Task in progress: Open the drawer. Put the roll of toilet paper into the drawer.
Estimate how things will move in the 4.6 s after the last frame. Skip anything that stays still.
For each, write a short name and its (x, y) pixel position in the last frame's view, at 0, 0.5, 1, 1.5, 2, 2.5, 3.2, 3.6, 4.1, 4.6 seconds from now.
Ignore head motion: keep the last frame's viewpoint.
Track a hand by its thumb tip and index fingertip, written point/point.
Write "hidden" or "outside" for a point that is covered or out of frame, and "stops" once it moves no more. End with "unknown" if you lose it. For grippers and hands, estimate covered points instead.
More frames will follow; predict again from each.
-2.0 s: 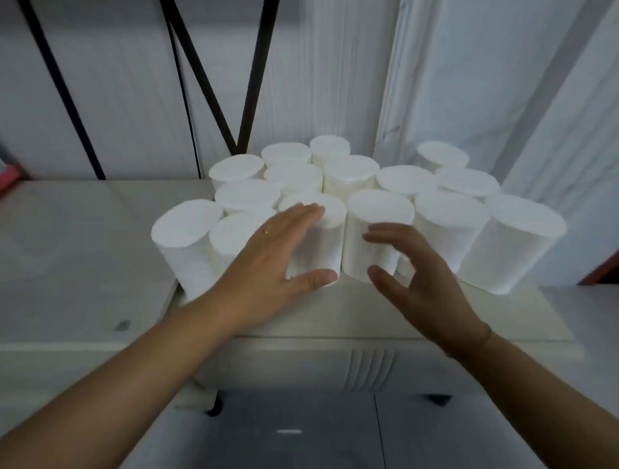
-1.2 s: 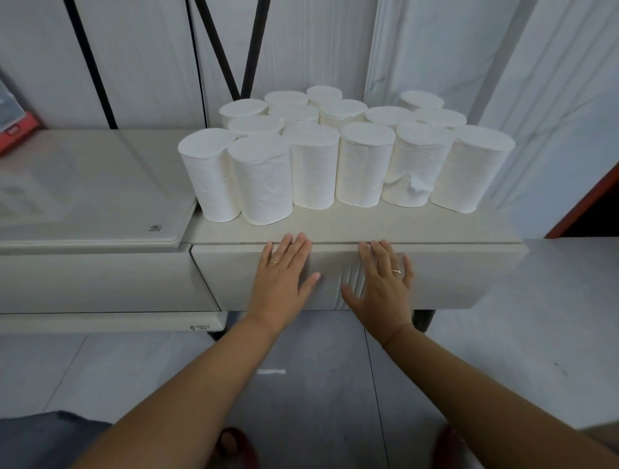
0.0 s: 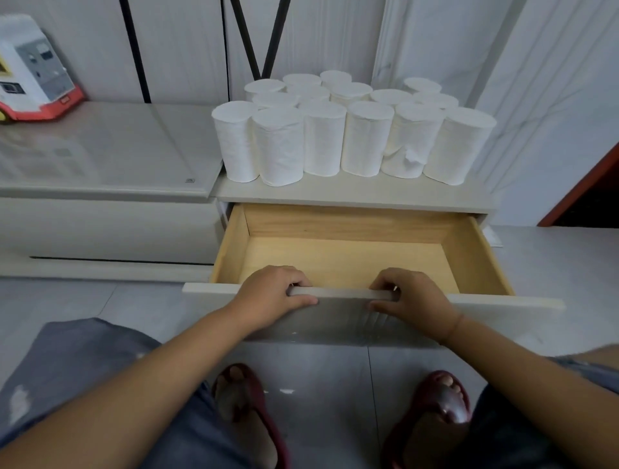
wooden drawer with grey front: (356, 278) (357, 297) (349, 297) stops
white toilet paper roll: (280, 146) (280, 146) (280, 146) (279, 149) (270, 187) (289, 249) (271, 242) (258, 239) (258, 230) (258, 230)
white toilet paper roll: (236, 141) (236, 141) (236, 141) (236, 141) (236, 141) (236, 141) (236, 141) (236, 141) (236, 141) (245, 157)
left hand: (319, 298)/(312, 293) (318, 332)/(310, 324) (249, 235)/(241, 217) (255, 244)/(236, 210) (254, 243)/(238, 212) (253, 243)/(238, 212) (255, 233)/(242, 209) stops
right hand: (368, 304)/(372, 293) (372, 337)/(376, 326) (286, 179)/(299, 138) (269, 151)/(275, 109) (262, 199)/(262, 148) (285, 262)/(290, 220) (277, 233)/(282, 241) (261, 231)/(269, 243) (219, 123)/(239, 85) (227, 151)/(237, 113)

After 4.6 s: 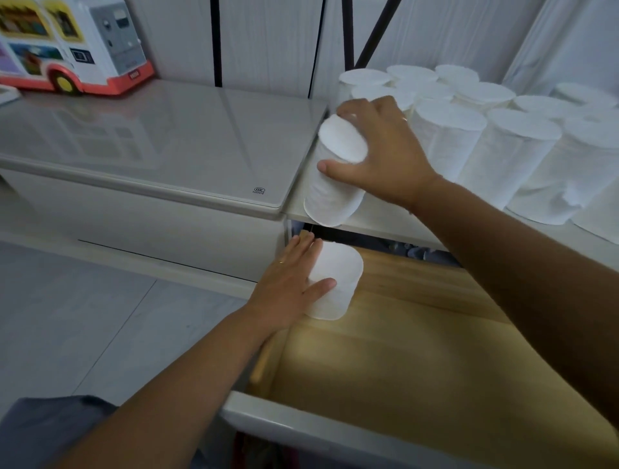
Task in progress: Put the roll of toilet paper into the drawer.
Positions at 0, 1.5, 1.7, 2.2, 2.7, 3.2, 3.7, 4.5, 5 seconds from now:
white toilet paper roll: (337, 171) (330, 336) (326, 336) (341, 335) stops
white toilet paper roll: (444, 141) (444, 141) (444, 141) (444, 141) (432, 173) (417, 341) (400, 381) (302, 376) (302, 376)
white toilet paper roll: (507, 155) (507, 155) (507, 155) (507, 155) (507, 155) (507, 155) (507, 155) (507, 155) (496, 162)
left hand: (332, 276)/(319, 234) (332, 271)/(320, 236) (332, 273)/(322, 234) (336, 279)/(329, 240) (337, 280)/(329, 240) (337, 279)/(330, 241) (337, 280)/(329, 240) (340, 283)/(334, 243) (372, 298)/(358, 250)
right hand: (321, 163)/(340, 110) (335, 319)/(336, 324) (328, 318)/(327, 323) (436, 130)/(456, 102) (420, 170)/(450, 114) (416, 362)/(415, 289) (414, 369)/(398, 351) (359, 321)/(364, 329) (488, 144)/(522, 105)

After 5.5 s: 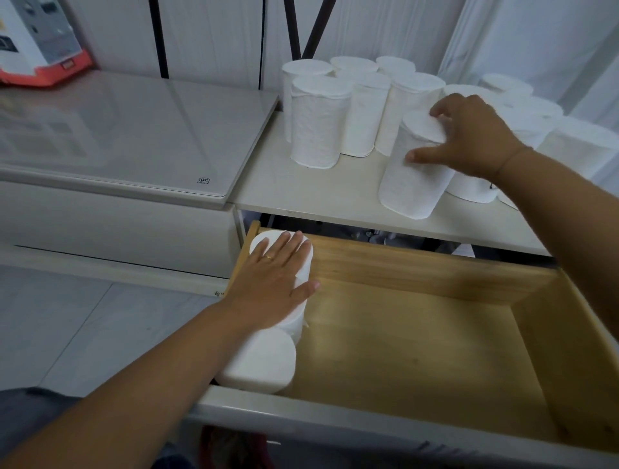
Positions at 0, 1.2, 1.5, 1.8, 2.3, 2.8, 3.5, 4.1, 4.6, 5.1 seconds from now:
white toilet paper roll: (418, 164) (362, 294) (337, 277) (346, 270) stops
white toilet paper roll with torn loose end: (493, 160) (493, 160) (493, 160) (493, 160) (492, 153) (471, 220) (421, 304) (386, 336) (336, 323) (339, 321)
left hand: (317, 277)/(308, 235) (318, 279)/(309, 235) (316, 278)/(308, 234) (340, 289)/(338, 243) (350, 286)/(349, 241) (351, 286)/(349, 243) (350, 285)/(348, 243) (347, 280)/(348, 242) (347, 280)/(348, 242) (351, 283)/(348, 241)
right hand: (406, 158)/(430, 111) (374, 279)/(373, 289) (342, 263)/(345, 274) (404, 211)/(411, 220) (483, 135)/(514, 113) (471, 232)/(481, 177) (415, 298)/(433, 248) (392, 324)/(382, 316) (344, 303)/(338, 317) (531, 157)/(576, 132)

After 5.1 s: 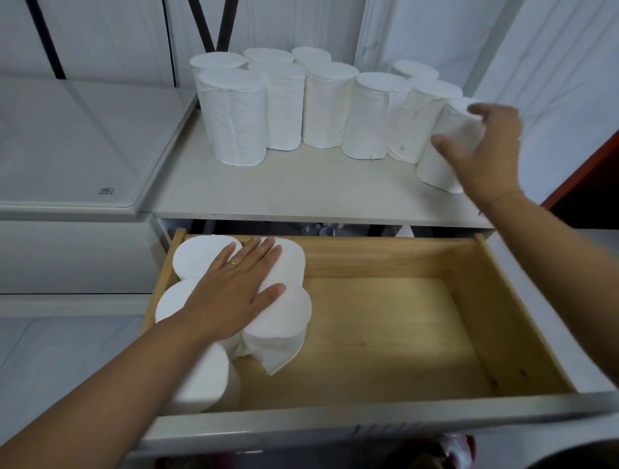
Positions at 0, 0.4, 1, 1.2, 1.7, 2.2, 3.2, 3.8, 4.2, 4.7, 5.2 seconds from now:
white toilet paper roll: (455, 145) (460, 146) (372, 263) (356, 296) (352, 350) (277, 373) (270, 368) stops
white toilet paper roll: (235, 117) (235, 117) (235, 117) (235, 117) (235, 117) (235, 117) (234, 118) (255, 151) (377, 249) (363, 293) (339, 281)
left hand: (281, 280)/(279, 238) (281, 280)/(280, 237) (281, 281)/(279, 238) (281, 281)/(279, 239) (280, 281)/(279, 239) (280, 279)/(278, 238) (234, 224)/(225, 189) (240, 228)/(228, 192) (299, 265)/(290, 220) (299, 277)/(293, 233) (299, 278)/(294, 234)
right hand: (434, 137)/(469, 111) (454, 124)/(495, 102) (377, 270)/(373, 215) (361, 314)/(352, 255) (363, 331)/(346, 324) (293, 362)/(292, 366) (219, 103)/(245, 54) (237, 139)/(259, 89) (378, 258)/(372, 194) (364, 307)/(370, 245) (343, 269)/(345, 270)

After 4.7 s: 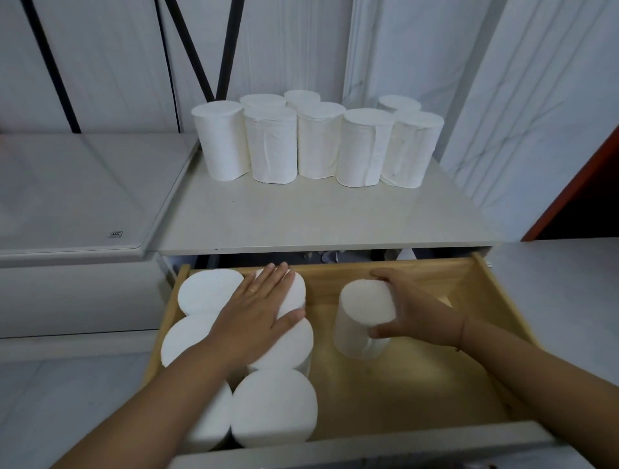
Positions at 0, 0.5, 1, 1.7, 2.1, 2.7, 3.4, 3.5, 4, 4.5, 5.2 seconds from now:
white toilet paper roll: (365, 318) (340, 307) (333, 301) (337, 291) stops
white toilet paper roll: (364, 147) (364, 147) (364, 147) (361, 147) (364, 156) (420, 287) (395, 338) (378, 350) (342, 347) (347, 339) (347, 339)
left hand: (299, 306)/(292, 262) (300, 308)/(293, 263) (299, 304)/(292, 260) (331, 250)/(321, 213) (331, 249)/(321, 212) (323, 312)/(315, 264) (322, 314)/(316, 269) (321, 314)/(315, 269) (335, 348)/(315, 270) (334, 315)/(320, 259) (358, 255)/(349, 220)
right hand: (366, 333)/(369, 270) (343, 295)/(346, 295) (340, 275)/(349, 292) (353, 144)/(372, 96) (349, 148)/(368, 116) (422, 305)/(427, 244) (404, 320)/(402, 320) (385, 332)/(383, 333) (347, 328)/(347, 337) (381, 269)/(399, 288) (396, 131)/(430, 104)

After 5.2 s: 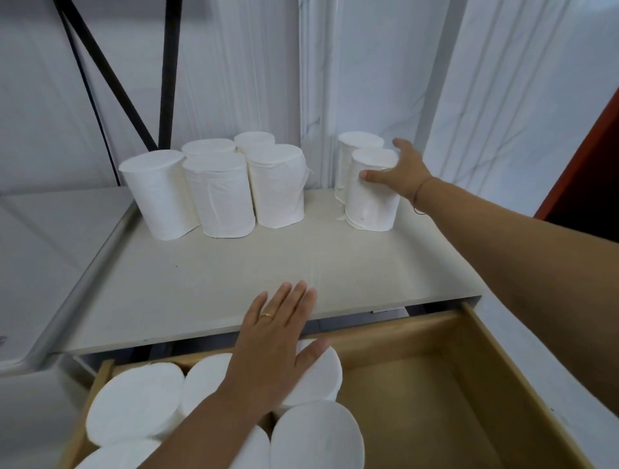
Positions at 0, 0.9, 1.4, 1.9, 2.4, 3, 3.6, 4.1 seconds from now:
white toilet paper roll: (373, 190) (430, 421) (421, 442) outside outside stops
white toilet paper roll: (221, 195) (221, 195) (221, 195) (221, 195) (221, 195) (221, 195) (216, 210) (394, 319)
left hand: (325, 333)/(312, 282) (297, 434)/(281, 351) (297, 435)/(281, 355) (295, 437)/(281, 356) (291, 423)/(276, 352) (223, 305)/(214, 263) (227, 311)/(218, 271) (317, 390)/(303, 326)
right hand: (359, 171)/(393, 140) (432, 441)/(403, 354) (429, 429)/(408, 383) outside outside/(362, 454) (209, 203)/(221, 150) (205, 224)/(210, 163) (408, 351)/(387, 259)

